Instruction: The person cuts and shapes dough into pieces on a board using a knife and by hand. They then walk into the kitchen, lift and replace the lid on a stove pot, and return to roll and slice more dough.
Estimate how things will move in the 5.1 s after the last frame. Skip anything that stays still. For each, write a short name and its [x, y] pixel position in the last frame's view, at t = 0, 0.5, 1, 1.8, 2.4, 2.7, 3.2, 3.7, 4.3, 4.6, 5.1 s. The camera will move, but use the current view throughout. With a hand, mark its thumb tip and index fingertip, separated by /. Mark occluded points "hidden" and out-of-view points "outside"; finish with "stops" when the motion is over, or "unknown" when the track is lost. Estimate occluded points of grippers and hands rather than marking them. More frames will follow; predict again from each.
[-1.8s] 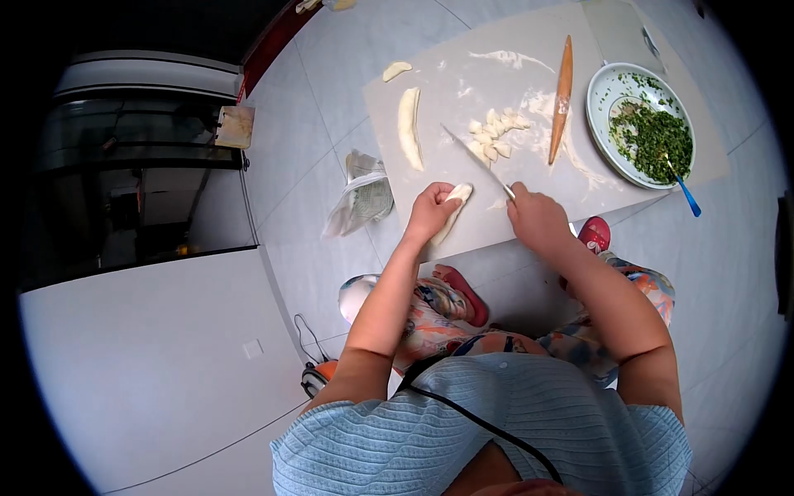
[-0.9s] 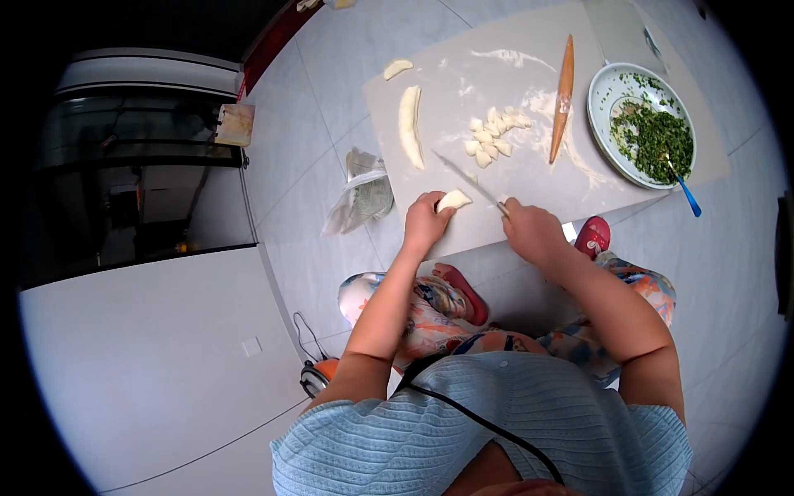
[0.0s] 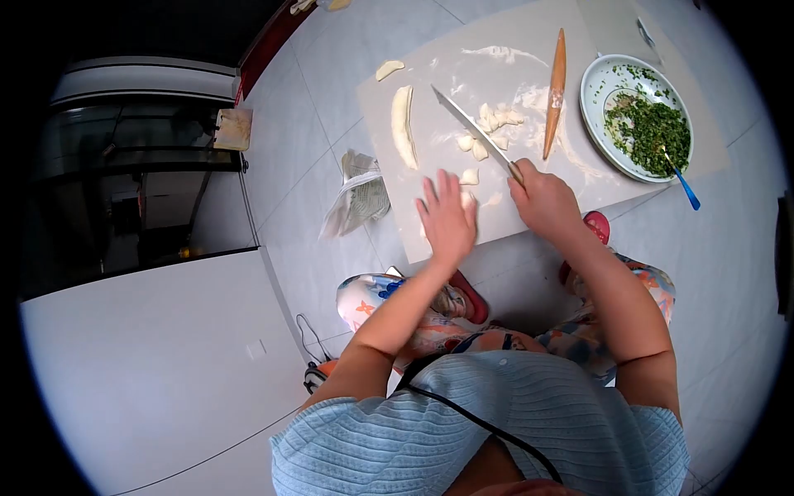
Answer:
cleaver knife: [481, 134] [473, 179] [475, 169] [455, 191] [461, 196] [457, 202] [453, 194] [467, 191] [452, 200] [453, 197] [447, 205]
long dough strip: [464, 201] [467, 208] [451, 195] [448, 197] [449, 200] [449, 201] [449, 201] [446, 199] [446, 202] [440, 207] [437, 207]
left hand: [472, 202]/[451, 177] [473, 223]/[454, 195] [448, 197]/[444, 189] [453, 199]/[440, 187] [450, 198]/[442, 190] [456, 207]/[443, 199] [454, 205]/[443, 196] [444, 199]/[436, 191] [450, 208]/[441, 201] [442, 213]/[433, 200] [442, 208]/[431, 200]
right hand: [514, 181]/[524, 177] [506, 218]/[514, 214] [510, 207]/[517, 202] [494, 222]/[498, 223] [494, 228]/[502, 224] [491, 236]/[500, 231] [490, 226]/[496, 226] [495, 224]/[503, 221] [491, 232]/[496, 233] [490, 227]/[496, 229] [486, 237]/[493, 234]

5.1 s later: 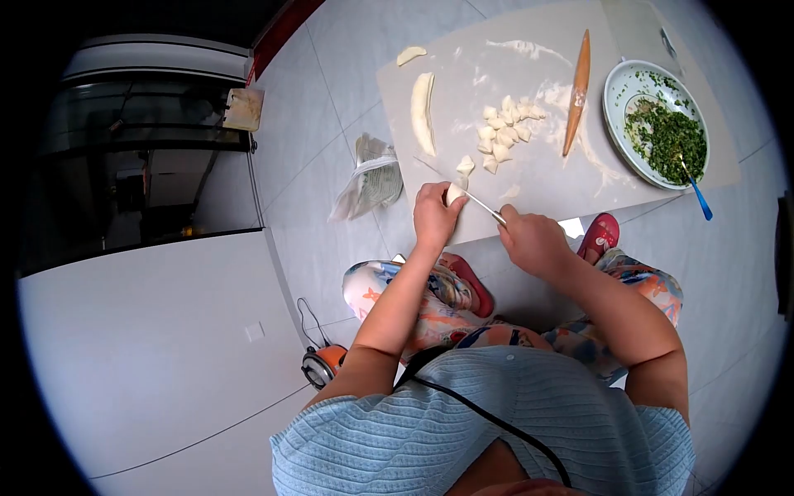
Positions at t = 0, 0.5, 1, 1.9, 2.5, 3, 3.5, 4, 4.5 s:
cleaver knife: [468, 193] [460, 188] [477, 165] [457, 193] [462, 194] [458, 191] [449, 200] [440, 201] [457, 168]
long dough strip: [454, 195] [456, 195] [461, 194] [459, 196] [455, 198] [443, 190] [446, 193] [438, 201] hidden
left hand: [459, 197]/[449, 188] [461, 198]/[450, 189] [458, 196]/[451, 186] [462, 202]/[452, 196] [456, 204]/[448, 195] [441, 196]/[441, 196] [444, 200]/[439, 197] [443, 200]/[436, 200] [431, 179]/[422, 171]
right hand: [505, 228]/[512, 226] [502, 225]/[509, 225] [512, 206]/[520, 203] [501, 231]/[511, 227] [504, 225]/[511, 224] [500, 225]/[507, 221] [491, 232]/[499, 229] [492, 234]/[495, 232] [501, 206]/[510, 201]

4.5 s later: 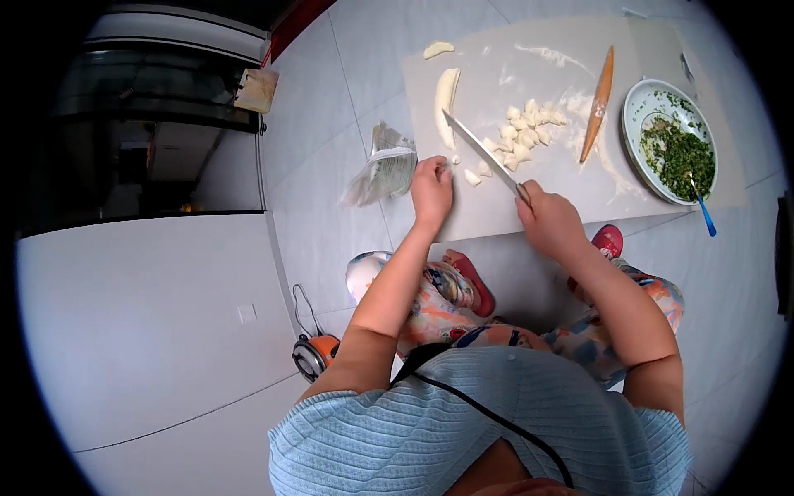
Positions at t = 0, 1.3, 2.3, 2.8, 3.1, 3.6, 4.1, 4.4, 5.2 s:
cleaver knife: [489, 157] hidden [735, 178] [723, 159] stops
long thick dough strip: [444, 105] [444, 105] [444, 105] [444, 105] [444, 105] [444, 105] [444, 105] [444, 105] [442, 123]
pile of small dough pieces: [521, 134] [535, 103] [539, 119] [520, 120] [518, 113] [522, 130] [518, 118] stops
left hand: [450, 172]/[441, 162] [541, 106]/[518, 83] [580, 99]/[570, 83] [517, 149]/[501, 117] [540, 97]/[526, 79] [514, 186]/[497, 151] [468, 125]/[440, 107] [446, 123]/[432, 113] [452, 136]/[445, 143]
right hand: [521, 202]/[529, 198] [775, 223]/[773, 224] [717, 203]/[731, 187] [707, 196]/[719, 175] [740, 198]/[744, 194] [696, 131]/[694, 112] [614, 97]/[606, 80] [570, 101]/[561, 88] [492, 138]/[491, 127]

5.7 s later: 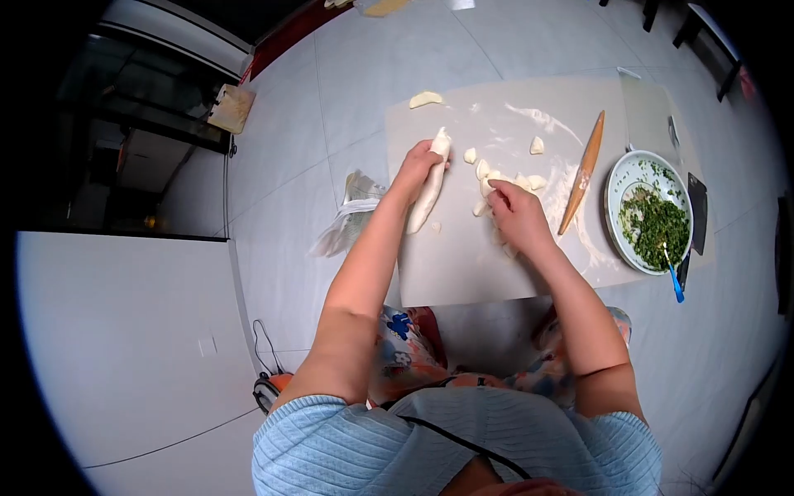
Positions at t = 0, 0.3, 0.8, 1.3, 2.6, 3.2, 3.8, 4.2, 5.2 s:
long thick dough strip: [433, 181] [475, 187] [478, 197] [440, 201] [433, 185] stops
small dough ball: hidden hidden hidden [528, 170] [485, 234] [515, 240] hidden hidden hidden
left hand: [443, 156]/[447, 148] [485, 194]/[486, 181] [486, 205]/[485, 194] [456, 172]/[459, 178] [474, 232]/[476, 224] [509, 257]/[506, 239] [549, 242]/[536, 188] [546, 251]/[534, 197] [537, 235]/[522, 182]
right hand: [495, 196]/[492, 186] [489, 188]/[493, 183] [478, 189]/[489, 190] [524, 172]/[523, 166] [484, 239]/[469, 234] [516, 213]/[495, 208] [531, 203]/[486, 197] [535, 199]/[491, 190] [525, 205]/[490, 192]

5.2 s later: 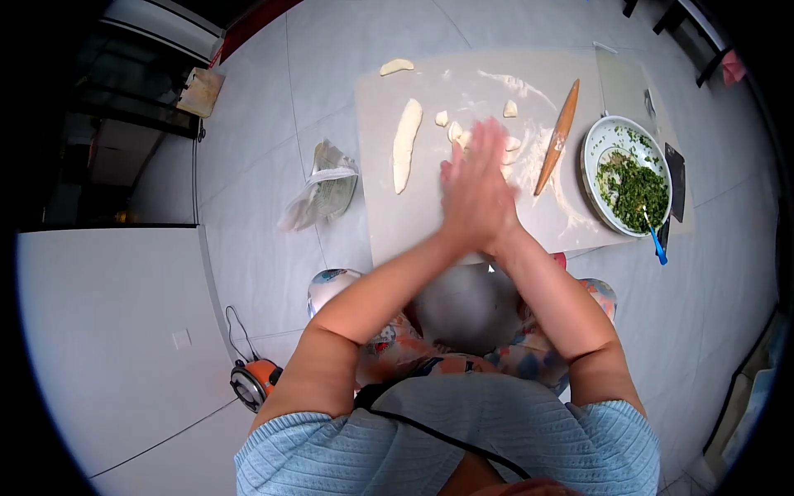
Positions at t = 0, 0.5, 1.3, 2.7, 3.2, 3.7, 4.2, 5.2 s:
small dough ball: hidden hidden hidden hidden [474, 189] [462, 177] [472, 218] hidden
left hand: [514, 186]/[497, 132] [517, 191]/[500, 131] [506, 179]/[485, 121] [506, 180]/[501, 131] [461, 149]/[457, 124] [462, 180]/[467, 163] [475, 223]/[480, 214] [489, 202]/[484, 194]
right hand: [501, 157]/[463, 148] [500, 151]/[454, 146] [512, 146]/[460, 141] [497, 156]/[452, 149] [513, 147]/[447, 146] [518, 142]/[482, 147] [539, 172]/[546, 167] [515, 181]/[496, 186]

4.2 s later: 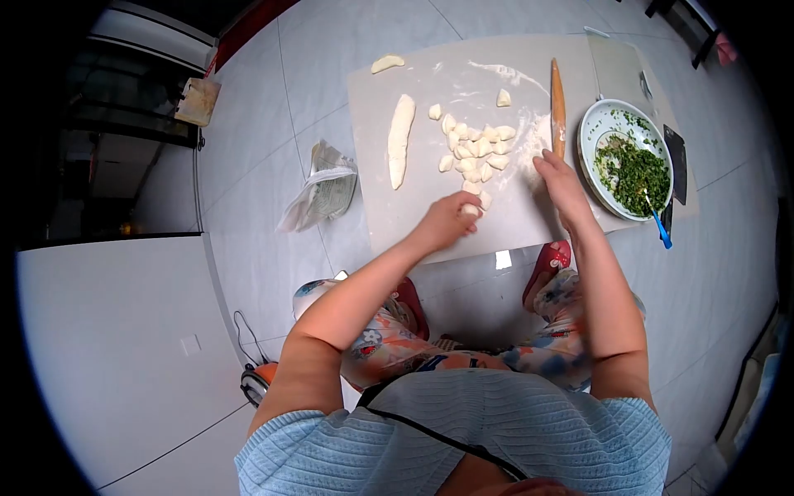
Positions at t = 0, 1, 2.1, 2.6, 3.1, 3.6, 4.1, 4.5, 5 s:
left hand: [473, 215]/[478, 205] [485, 192]/[480, 184] [508, 172]/[493, 118] [523, 197]/[514, 140] [526, 195]/[509, 134] [519, 191]/[505, 133] [494, 203]/[490, 177] [478, 215]/[476, 201] [486, 198]/[483, 185]
right hand: [535, 159]/[542, 154] [511, 170]/[493, 176] [495, 143]/[457, 135] [490, 150]/[452, 148] [491, 150]/[451, 144] [497, 148]/[445, 151] [505, 160]/[463, 168] [512, 171]/[490, 173] [525, 169]/[510, 167]

